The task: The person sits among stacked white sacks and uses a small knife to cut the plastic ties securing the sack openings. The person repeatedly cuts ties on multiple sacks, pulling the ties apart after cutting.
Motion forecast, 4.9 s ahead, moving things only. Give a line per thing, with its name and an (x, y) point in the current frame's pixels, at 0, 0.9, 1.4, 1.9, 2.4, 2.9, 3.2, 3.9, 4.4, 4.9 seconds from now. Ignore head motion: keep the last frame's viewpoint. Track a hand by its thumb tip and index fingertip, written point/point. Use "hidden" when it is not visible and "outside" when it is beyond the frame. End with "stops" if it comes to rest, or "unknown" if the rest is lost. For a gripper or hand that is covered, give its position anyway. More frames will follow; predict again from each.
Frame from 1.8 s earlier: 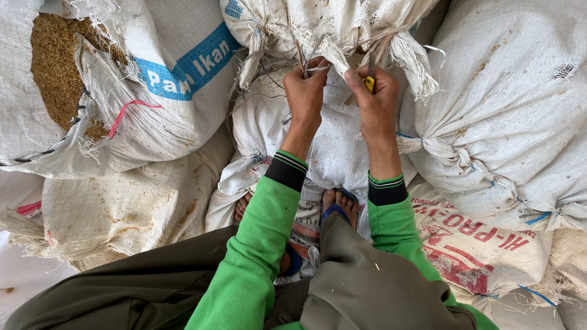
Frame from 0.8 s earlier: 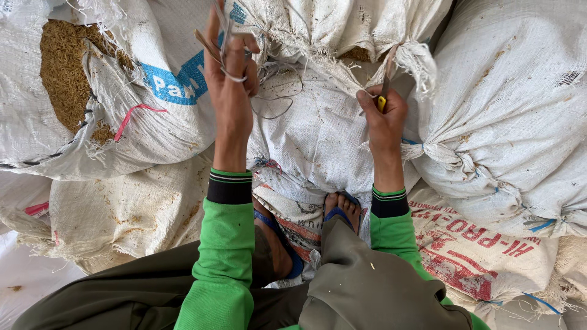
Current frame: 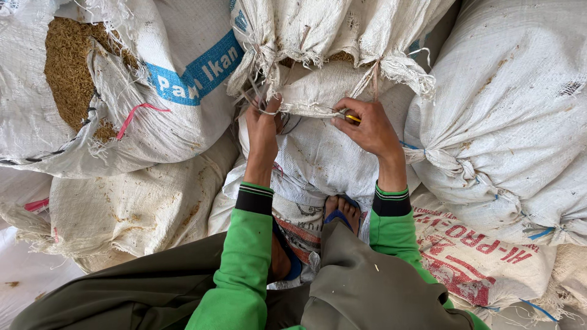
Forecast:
small yellow-handled knife: (349, 117) (317, 112) (336, 95) (308, 88) (284, 82) (306, 18) (306, 15) (350, 41) (317, 83) (320, 32)
bunch of plastic tie strings: (261, 105) (265, 63) (233, 109) (246, 60) (217, 57) (249, 50) (239, 39) (132, 75) (262, 58) (210, 62)
cream woven sack with frayed mouth: (338, 32) (342, 15) (342, 21) (340, 20) (343, 23) (349, 24) (352, 23) (349, 20) (348, 17) (356, 17)
left hand: (280, 96)/(278, 99) (273, 56)/(268, 61) (240, 81)/(254, 81) (256, 52)/(251, 66) (227, 45)/(227, 58) (260, 52)/(250, 41) (252, 43)/(244, 47) (88, 55)/(133, 66) (274, 54)/(261, 55) (222, 49)/(226, 64)
right hand: (332, 121)/(336, 112) (302, 116)/(308, 110) (313, 92)/(318, 79) (277, 92)/(283, 72) (266, 86)/(268, 84) (285, 30)/(284, 29) (284, 28)/(283, 26) (328, 42)/(326, 41) (298, 95)/(298, 88) (301, 40)/(302, 39)

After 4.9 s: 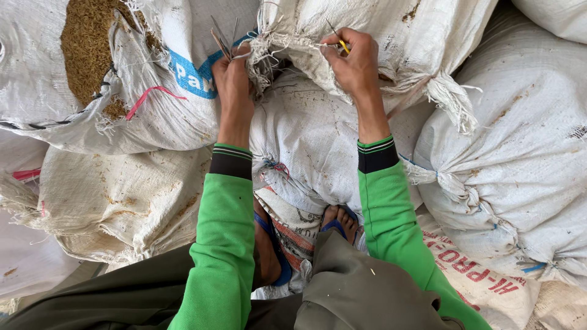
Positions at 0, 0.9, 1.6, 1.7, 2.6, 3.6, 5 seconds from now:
small yellow-handled knife: (342, 43) (329, 58) (330, 56) (330, 55) (330, 54) (314, 57) (323, 38)
bunch of plastic tie strings: (229, 55) (275, 62) (298, 46) (297, 45) (290, 51) (262, 41) (280, 50)
left hand: (243, 44)/(244, 59) (286, 56)/(290, 50) (296, 51)/(294, 42) (293, 50)/(290, 43) (295, 50)/(294, 40) (277, 42)/(272, 50) (290, 55)/(289, 59)
right hand: (322, 48)/(323, 47) (304, 57)/(306, 51) (308, 53)/(306, 45) (308, 53)/(305, 45) (312, 50)/(307, 44) (290, 50)/(292, 52) (308, 38)/(304, 44)

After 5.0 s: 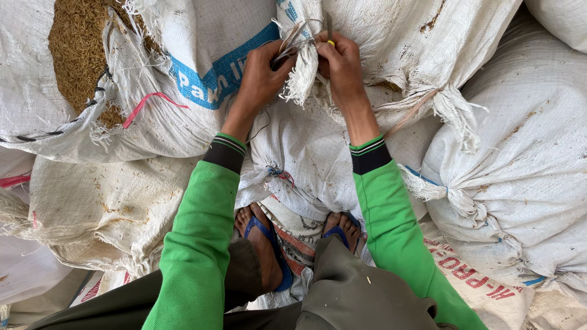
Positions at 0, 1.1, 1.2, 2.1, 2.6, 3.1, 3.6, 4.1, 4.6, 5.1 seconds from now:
small yellow-handled knife: (330, 40) (331, 64) (332, 66) (333, 56) (307, 54) (292, 58) (300, 50) (319, 65) (346, 53) (345, 44)
bunch of plastic tie strings: (284, 50) (288, 61) (289, 62) (266, 64) (264, 69) (258, 74) (268, 66) (274, 65) (264, 87) (288, 123)
left hand: (294, 55)/(293, 59) (303, 68)/(290, 45) (302, 70)/(291, 50) (283, 60)/(280, 49) (277, 66)/(274, 62) (271, 72)/(275, 64) (283, 67)/(284, 55) (286, 62)/(284, 61) (269, 95)/(273, 94) (305, 125)/(314, 124)
right hand: (315, 40)/(310, 46) (309, 66)/(313, 77) (309, 64)/(313, 73) (302, 50)/(302, 50) (290, 52)/(298, 52) (286, 59)/(283, 53) (289, 52)/(293, 49) (299, 65)/(307, 52) (329, 53)/(335, 38) (329, 48)/(333, 36)

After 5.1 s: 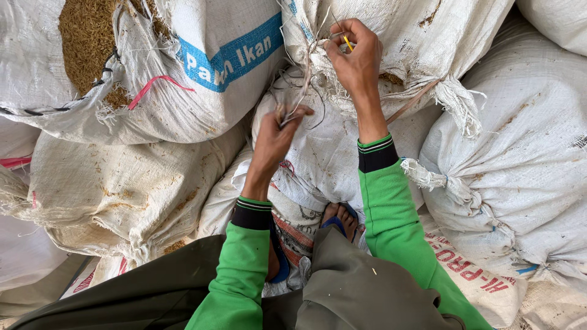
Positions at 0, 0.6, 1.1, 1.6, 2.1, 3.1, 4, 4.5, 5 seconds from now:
small yellow-handled knife: (346, 40) (349, 62) (345, 70) (369, 40) (324, 127) (339, 9) (318, 64) (365, 101) (302, 149)
bunch of plastic tie strings: (289, 114) (343, 147) (270, 62) (291, 64) (280, 84) (268, 32) (285, 73) (278, 79) (280, 92)
left hand: (306, 116)/(314, 116) (341, 144)/(346, 129) (290, 54)/(286, 68) (300, 64)/(291, 58) (285, 77)/(280, 58) (289, 19)/(287, 36) (275, 52)/(280, 51) (266, 56)/(276, 55) (285, 69)/(295, 67)
right hand: (331, 43)/(335, 32) (333, 66)/(329, 69) (319, 71)/(318, 75) (344, 40)/(340, 48) (304, 121)/(304, 122) (320, 13)/(313, 11) (308, 47)/(306, 50) (362, 83)/(350, 106) (286, 138)/(293, 140)

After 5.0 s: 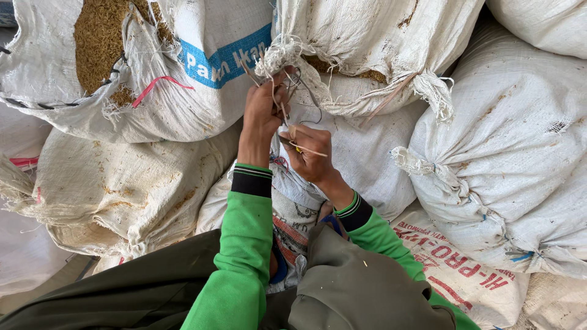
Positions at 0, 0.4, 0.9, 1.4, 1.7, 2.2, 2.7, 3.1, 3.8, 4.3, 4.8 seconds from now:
small yellow-handled knife: (296, 147) (303, 76) (354, 48) (345, 60) (346, 62) (341, 40) (364, 55) (302, 75) (309, 123) (293, 172) (344, 124)
bunch of plastic tie strings: (275, 96) (271, 82) (285, 62) (289, 58) (291, 59) (300, 84) (288, 102) (270, 96) (136, 170) (168, 209) (112, 168)
left hand: (280, 74)/(289, 73) (282, 79)/(286, 85) (298, 52)/(301, 48) (313, 51)/(313, 51) (303, 54)/(301, 68) (297, 63)/(303, 79) (304, 95)/(302, 108) (281, 95)/(286, 104) (110, 146)/(104, 116) (151, 176)/(179, 176) (3, 176)/(45, 180)
right hand: (281, 137)/(288, 139) (286, 70)/(295, 42) (348, 27)/(343, 28) (339, 44)/(337, 51) (340, 38)/(338, 41) (323, 28)/(320, 29) (344, 44)/(343, 50) (297, 78)/(293, 77) (285, 124)/(280, 115) (273, 175)/(269, 161) (332, 128)/(328, 121)

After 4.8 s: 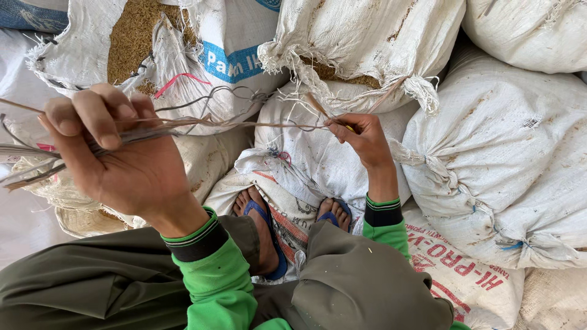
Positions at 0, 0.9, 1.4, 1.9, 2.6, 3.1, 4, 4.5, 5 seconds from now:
small yellow-handled knife: (343, 126) (371, 72) (316, 84) (363, 188) (452, 180) (495, 196) (450, 167) (447, 175) (426, 172)
bunch of plastic tie strings: (138, 133) (47, 38) (215, 27) (292, 90) (347, 134) (352, 140) (333, 122) (357, 125) (360, 123)
white woven sack with blue ties: (497, 154) (497, 154) (497, 154) (497, 154) (515, 171) (507, 178) (505, 180) (511, 176) (512, 177)
left hand: (46, 128)/(82, 131) (0, 17)/(41, 52) outside unknown
right hand: (332, 129)/(329, 123) (356, 70)/(346, 61) (312, 82)/(280, 89) (354, 181)/(344, 180) (436, 166)/(437, 169) (476, 181)/(487, 176) (436, 152)/(438, 155) (438, 157)/(436, 158) (426, 151)/(432, 147)

